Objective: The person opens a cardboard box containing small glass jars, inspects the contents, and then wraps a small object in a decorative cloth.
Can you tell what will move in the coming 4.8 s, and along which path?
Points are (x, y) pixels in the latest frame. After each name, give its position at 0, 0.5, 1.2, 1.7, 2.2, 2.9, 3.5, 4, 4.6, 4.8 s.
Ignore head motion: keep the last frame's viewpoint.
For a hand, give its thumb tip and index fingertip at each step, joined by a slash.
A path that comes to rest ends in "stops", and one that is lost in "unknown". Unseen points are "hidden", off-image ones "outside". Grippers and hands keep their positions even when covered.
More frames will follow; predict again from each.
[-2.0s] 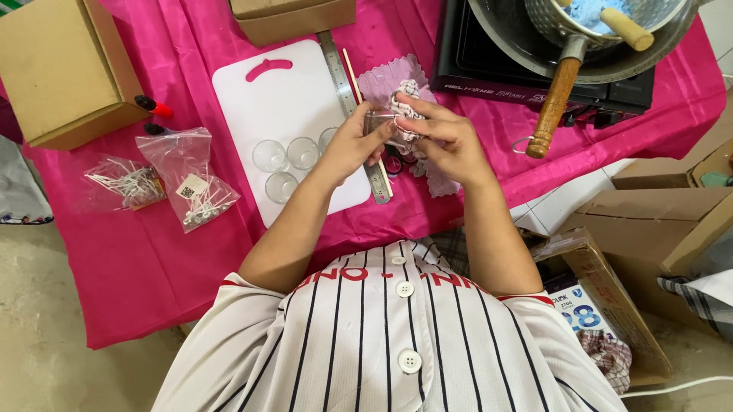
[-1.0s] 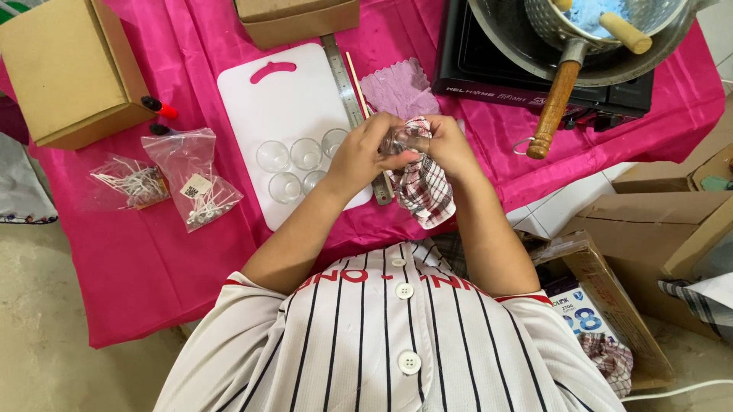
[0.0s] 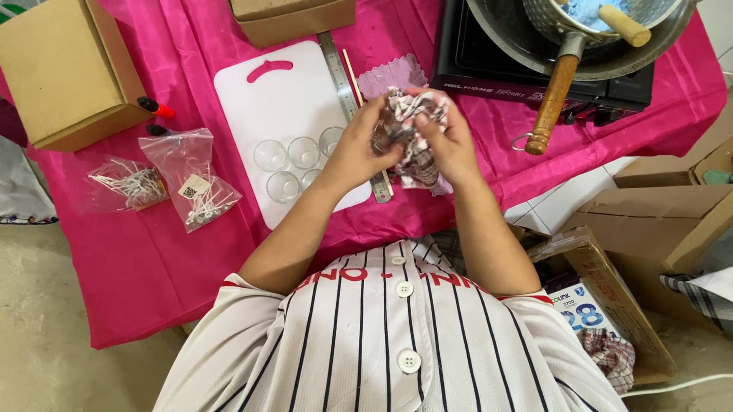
white and maroon checkered cloth: (416, 133) (421, 119) (402, 101) (400, 135) (401, 141) (419, 113) (406, 136) (410, 135) (401, 113) (409, 101)
left hand: (405, 148)/(387, 94) (413, 151)/(402, 101) (404, 137)/(381, 93) (402, 155)/(383, 131) (389, 151)/(388, 120) (399, 154)/(378, 113) (405, 159)/(387, 116) (408, 144)/(389, 106) (373, 99)/(390, 90) (387, 104)/(393, 98)
right hand: (414, 118)/(412, 90) (422, 100)/(437, 79) (410, 114)/(398, 83) (393, 134)/(372, 102) (392, 129)/(379, 97) (403, 121)/(413, 83) (397, 117)/(398, 103) (413, 107)/(414, 93) (399, 128)/(394, 79) (404, 93)/(404, 75)

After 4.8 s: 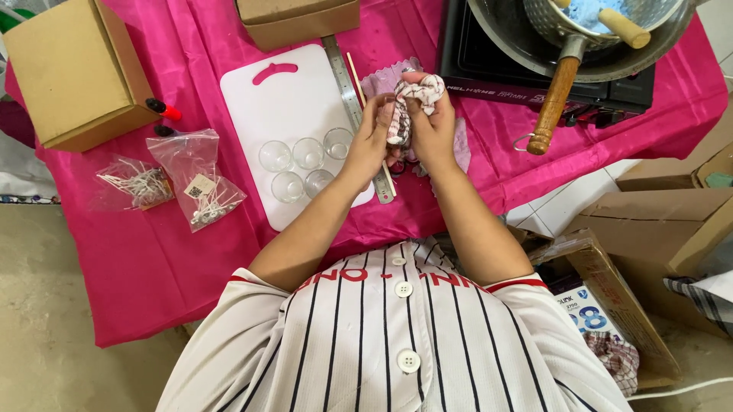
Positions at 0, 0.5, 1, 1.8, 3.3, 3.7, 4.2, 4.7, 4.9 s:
small clear glass jar: (393, 126) (393, 128) (383, 125) (385, 131) (372, 96) (382, 116) (387, 125) (386, 121) (383, 116)
white and maroon checkered cloth: (412, 103) (421, 100) (402, 107) (390, 121) (413, 120) (412, 107) (404, 126) (402, 124) (409, 131)
left hand: (390, 106)/(396, 100) (388, 107)/(398, 93) (380, 97)/(385, 93) (380, 95)/(380, 112) (363, 103)/(367, 93) (367, 104)/(375, 111) (376, 108)/(384, 120) (379, 110)/(381, 115) (368, 99)/(379, 110)
right hand: (408, 95)/(408, 78) (426, 76)/(455, 63) (410, 108)/(397, 104) (373, 153)/(385, 143) (433, 86)/(428, 85) (409, 118)/(410, 107) (394, 118)/(397, 106) (403, 113)/(404, 94) (410, 106)/(421, 86)

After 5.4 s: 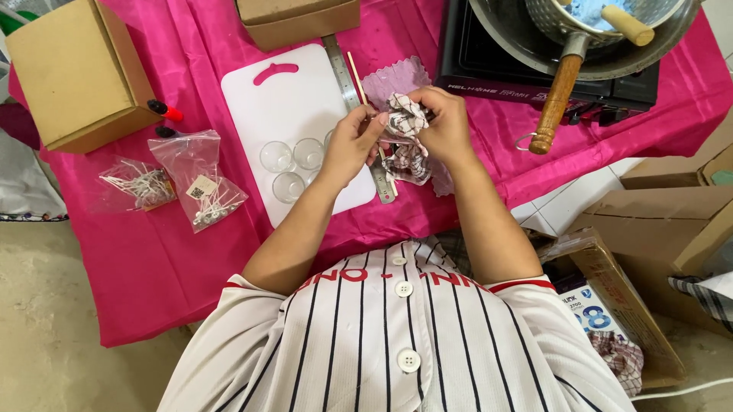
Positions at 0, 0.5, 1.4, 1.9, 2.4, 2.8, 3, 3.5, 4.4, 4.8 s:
small clear glass jar: (388, 127) (379, 118) (388, 116) (386, 112) (383, 133) (391, 129) (395, 122) (381, 130) (385, 130) (390, 130)
white and maroon checkered cloth: (405, 137) (410, 126) (404, 128) (414, 120) (409, 129) (409, 140) (414, 155) (408, 142) (413, 124) (410, 124)
left hand: (384, 116)/(384, 123) (366, 102)/(380, 114) (396, 140)/(381, 117) (390, 133)/(373, 109) (396, 154)/(384, 122) (390, 150)/(388, 122) (390, 145)/(388, 119) (382, 132)/(380, 124) (412, 144)/(377, 104) (366, 108)/(370, 122)
right hand: (393, 121)/(402, 105) (420, 100)/(424, 78) (390, 151)/(390, 131) (397, 133)/(411, 113) (393, 132)/(397, 117) (402, 129)/(402, 115) (401, 124)/(405, 107) (398, 123)/(393, 120) (409, 99)/(411, 85) (429, 85)/(429, 79)

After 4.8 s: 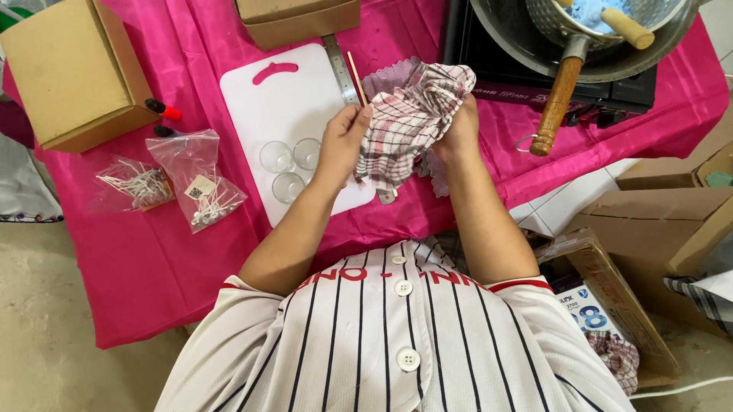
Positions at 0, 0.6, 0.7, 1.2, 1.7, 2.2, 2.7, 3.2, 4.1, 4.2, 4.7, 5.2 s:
small clear glass jar: (390, 130) (395, 130) (396, 135) (394, 141) (389, 117) (388, 123) hidden hidden (382, 112) (376, 111) (371, 88) (361, 41)
white and maroon checkered cloth: (409, 124) (396, 134) (394, 139) (394, 144) (400, 126) (386, 132) (407, 118) (381, 129) (385, 126) (379, 129) (374, 113) (344, 77)
left hand: (365, 107)/(370, 121) (376, 106)/(382, 103) (375, 106)/(383, 108) (374, 108)/(375, 103) (348, 110)/(348, 104) (362, 112)/(361, 105) (414, 142)/(396, 131) (367, 120)/(364, 119) (350, 107)/(369, 103) (347, 104)/(367, 100) (340, 79)/(347, 83) (348, 77)/(320, 41)
right hand: (429, 85)/(429, 79) (409, 130)/(393, 114) (410, 136)/(395, 122) (411, 143)/(398, 122) (409, 112)/(402, 90) (391, 141)/(388, 112) (407, 93)/(406, 97) (391, 111)/(390, 122) (408, 111)/(422, 66) (408, 108)/(417, 66) (366, 100)/(373, 51) (354, 42)/(358, 16)

